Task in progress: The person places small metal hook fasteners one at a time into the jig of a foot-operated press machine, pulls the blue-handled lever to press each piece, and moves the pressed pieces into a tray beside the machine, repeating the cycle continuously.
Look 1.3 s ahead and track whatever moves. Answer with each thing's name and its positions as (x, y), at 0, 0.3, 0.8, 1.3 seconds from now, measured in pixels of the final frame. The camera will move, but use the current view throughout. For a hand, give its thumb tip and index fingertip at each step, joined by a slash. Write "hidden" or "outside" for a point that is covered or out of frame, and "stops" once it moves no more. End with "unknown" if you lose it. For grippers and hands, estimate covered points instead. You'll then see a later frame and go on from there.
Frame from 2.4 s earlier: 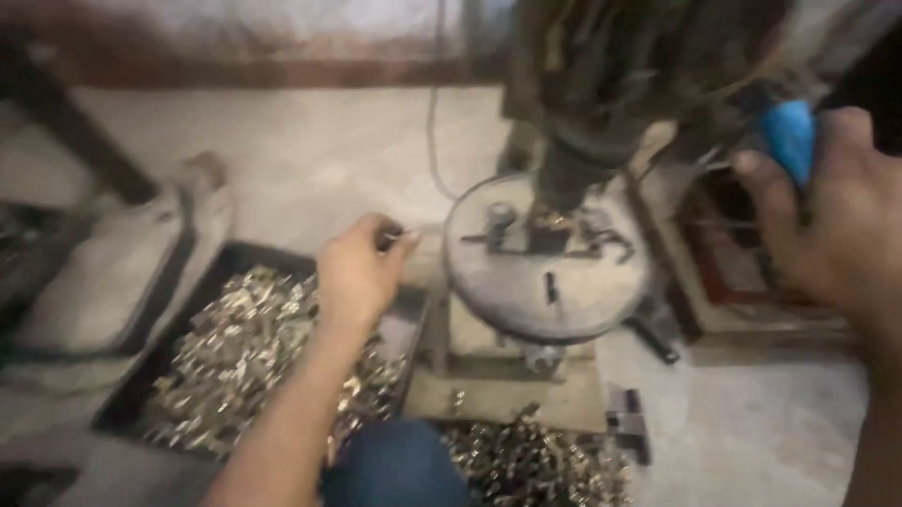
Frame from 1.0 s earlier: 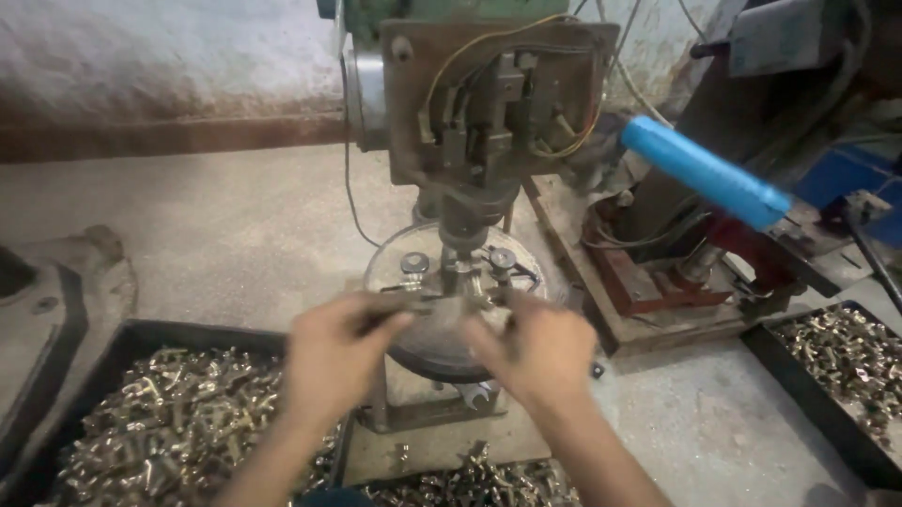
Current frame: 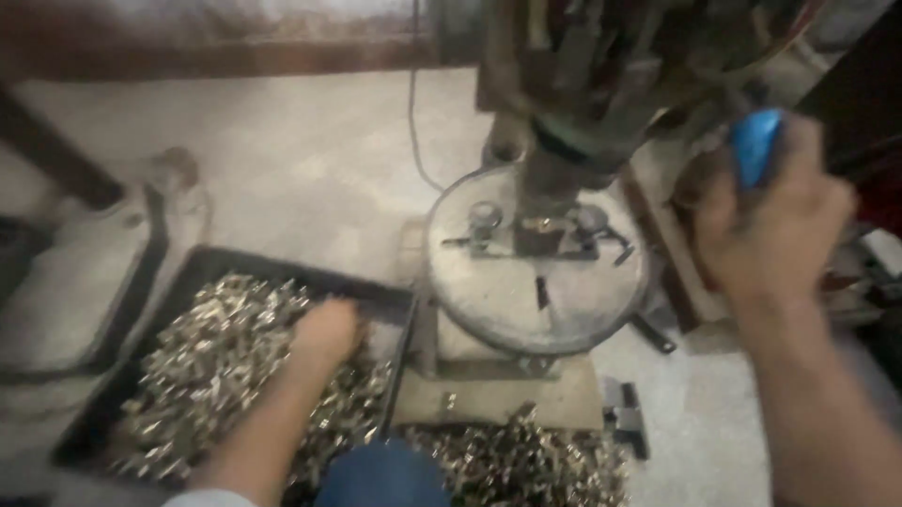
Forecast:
blue-handled press lever: (757, 146) (782, 122) outside outside
small metal hook fastener: hidden hidden (378, 274) (465, 226)
left hand: (363, 326)/(351, 319) (372, 317)/(369, 314) (368, 281)/(371, 270) (465, 246)/(455, 229)
right hand: (721, 154)/(769, 127) (731, 136)/(773, 120) (540, 233)/(575, 241) (507, 257)/(559, 257)

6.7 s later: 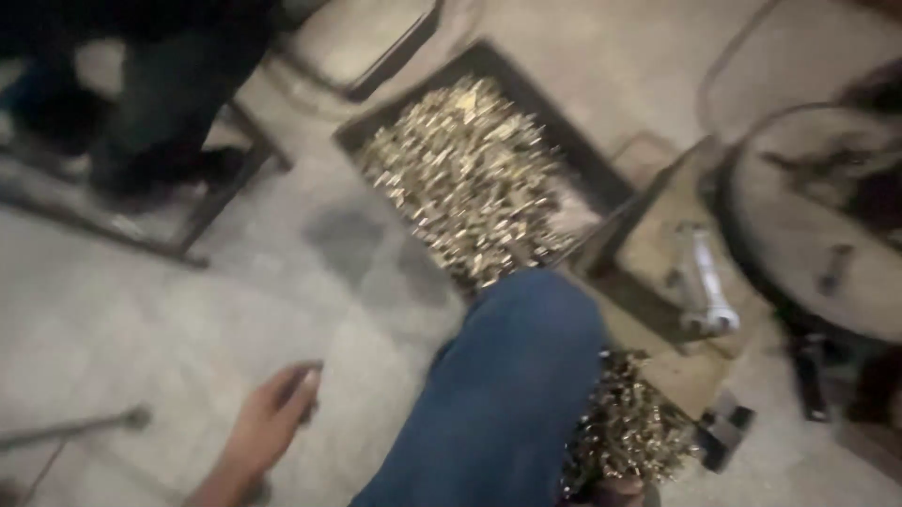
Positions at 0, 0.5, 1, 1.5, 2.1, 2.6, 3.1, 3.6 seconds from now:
small metal hook fastener: hidden hidden hidden hidden (879, 51) outside outside outside
left hand: (315, 386)/(322, 377) (462, 205)/(458, 199) (492, 201)/(485, 189) (526, 147)/(516, 135) (895, 34)/(882, 55) outside outside (639, 82)/(623, 75)
right hand: (853, 129)/(901, 132) outside outside outside outside outside outside outside

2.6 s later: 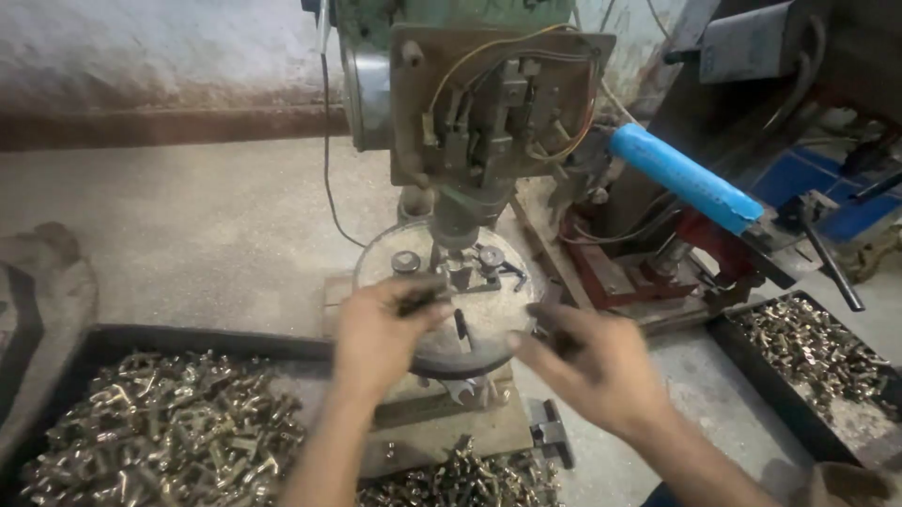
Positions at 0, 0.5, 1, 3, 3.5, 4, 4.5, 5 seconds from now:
blue-handled press lever: (685, 177) (685, 177) (572, 203) (663, 168) (551, 203) (569, 195) (685, 111) (685, 111)
small metal hook fastener: (444, 282) (453, 266) (420, 297) hidden hidden hidden hidden hidden
small metal hook fastener: hidden hidden hidden hidden hidden hidden (348, 263) (450, 259)
left hand: (443, 313)/(443, 290) (453, 281)/(431, 273) (230, 344)/(214, 347) (440, 271)/(411, 269) (158, 424)/(152, 432) (218, 382)/(198, 378) (332, 275)/(332, 259) (453, 277)/(441, 269)
right hand: (510, 343)/(525, 316) (600, 338)/(611, 282) (549, 233)/(561, 218) (544, 306)/(576, 254) (535, 231)/(542, 238) (558, 191)/(576, 176) (420, 278)/(458, 274) (531, 284)/(561, 259)

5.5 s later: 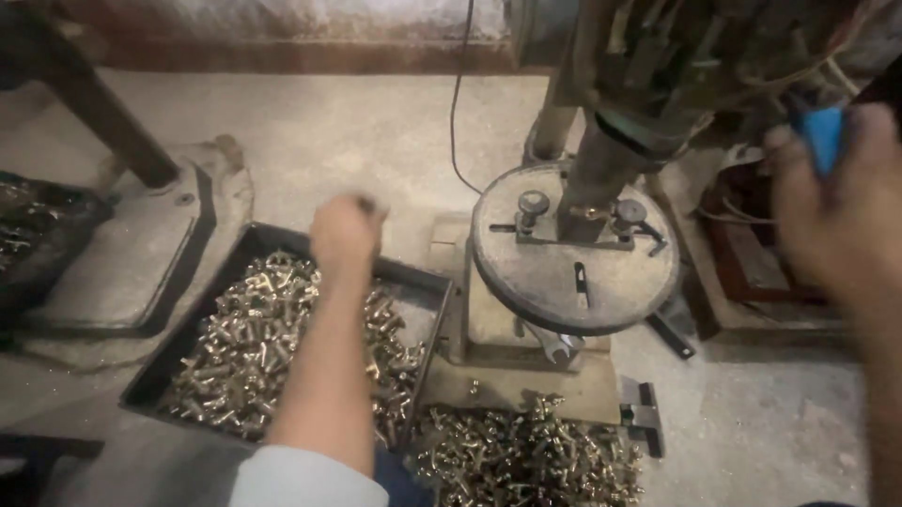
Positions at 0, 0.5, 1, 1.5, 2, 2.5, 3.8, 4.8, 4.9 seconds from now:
blue-handled press lever: (825, 138) (790, 95) outside outside outside outside outside stops
small metal hook fastener: (592, 214) (592, 214) (592, 214) (666, 282) hidden hidden hidden hidden hidden
small metal hook fastener: hidden hidden (434, 173) (629, 208) (617, 203) (632, 300) stops
small metal hook fastener: hidden hidden hidden hidden hidden hidden (434, 196) (617, 204) (612, 206)
left hand: (395, 220)/(382, 217) (406, 283)/(405, 286) (440, 162)/(440, 167) (627, 226)/(623, 212) (627, 221)/(621, 211) (516, 190)/(503, 184) (432, 189)/(426, 196) (619, 228)/(603, 220) (610, 224)/(592, 214)
right hand: (778, 149)/(827, 145) (770, 107)/(809, 93) (633, 211)/(650, 210) (675, 272)/(728, 242) outside (890, 133)/outside (669, 243)/(688, 220) outside outside

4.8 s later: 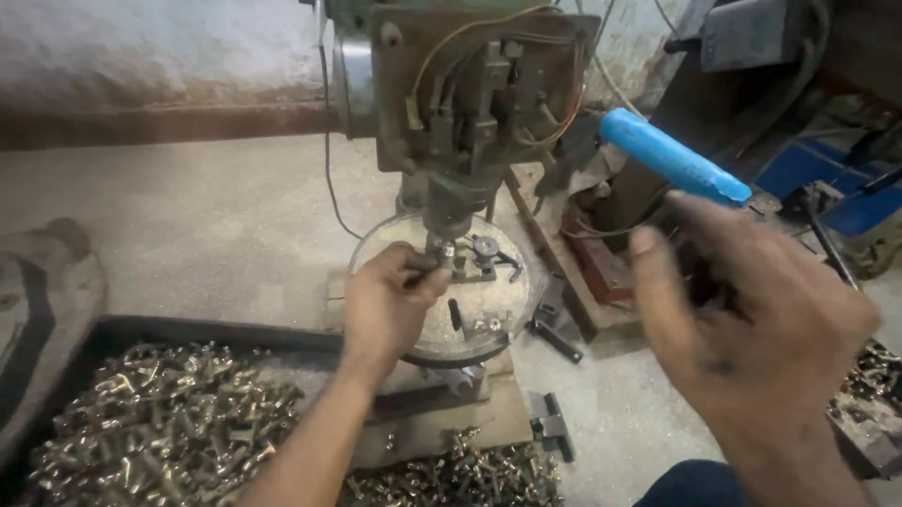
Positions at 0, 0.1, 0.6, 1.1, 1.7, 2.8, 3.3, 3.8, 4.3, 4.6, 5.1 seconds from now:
blue-handled press lever: (675, 156) (675, 156) (577, 191) (509, 169) (667, 152) (667, 152) (667, 152) (667, 152) (560, 192) (530, 203) (689, 154)
small metal hook fastener: hidden hidden hidden hidden (315, 251) (404, 275) (452, 280) (436, 256) (420, 276) stops
left hand: (451, 276)/(438, 271) (442, 274)/(427, 268) (300, 281)/(274, 284) (287, 395)/(286, 394) (319, 265)/(312, 248) (388, 288)/(387, 277) (443, 304)/(443, 288) (432, 267)/(405, 275) (216, 413)/(211, 407) (216, 433)/(214, 434) (217, 348)/(205, 347)
right hand: (647, 234)/(680, 200) (661, 222)/(693, 185) (565, 197)/(594, 186) (525, 164)/(542, 154) (449, 279)/(484, 262) (500, 358)/(517, 352) (623, 342)/(635, 329) (666, 222)/(665, 195) unknown

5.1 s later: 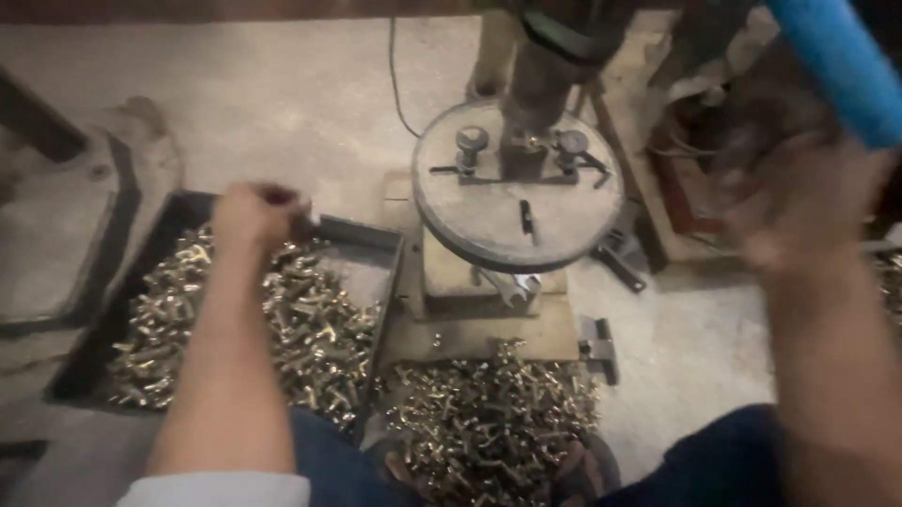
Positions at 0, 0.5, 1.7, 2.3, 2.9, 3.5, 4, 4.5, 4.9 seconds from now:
blue-handled press lever: (843, 63) (843, 63) (843, 63) (843, 63) (843, 63) (816, 14) (799, 49) outside outside
small metal hook fastener: (531, 142) (564, 135) hidden hidden hidden hidden hidden hidden hidden
small metal hook fastener: (304, 214) (409, 137) (585, 138) (659, 168) (586, 122) (605, 116) (605, 116) (605, 116) (572, 141)
small metal hook fastener: hidden hidden hidden hidden hidden hidden hidden (343, 232) (359, 130)
left hand: (310, 207)/(299, 204) (391, 143)/(390, 139) (562, 142)/(548, 132) (573, 178)/(581, 195) (563, 162)/(548, 153) (416, 158)/(388, 154) (346, 300)/(335, 298) (338, 222)/(319, 226) (355, 137)/(365, 132)
right hand: (782, 93)/(725, 100) (528, 143)/(573, 176) outside (617, 229)/(621, 185) (773, 117)/(774, 82) (783, 41)/(828, 3) (750, 60)/(797, 30) (675, 144)/(657, 148) (521, 173)/(567, 178)

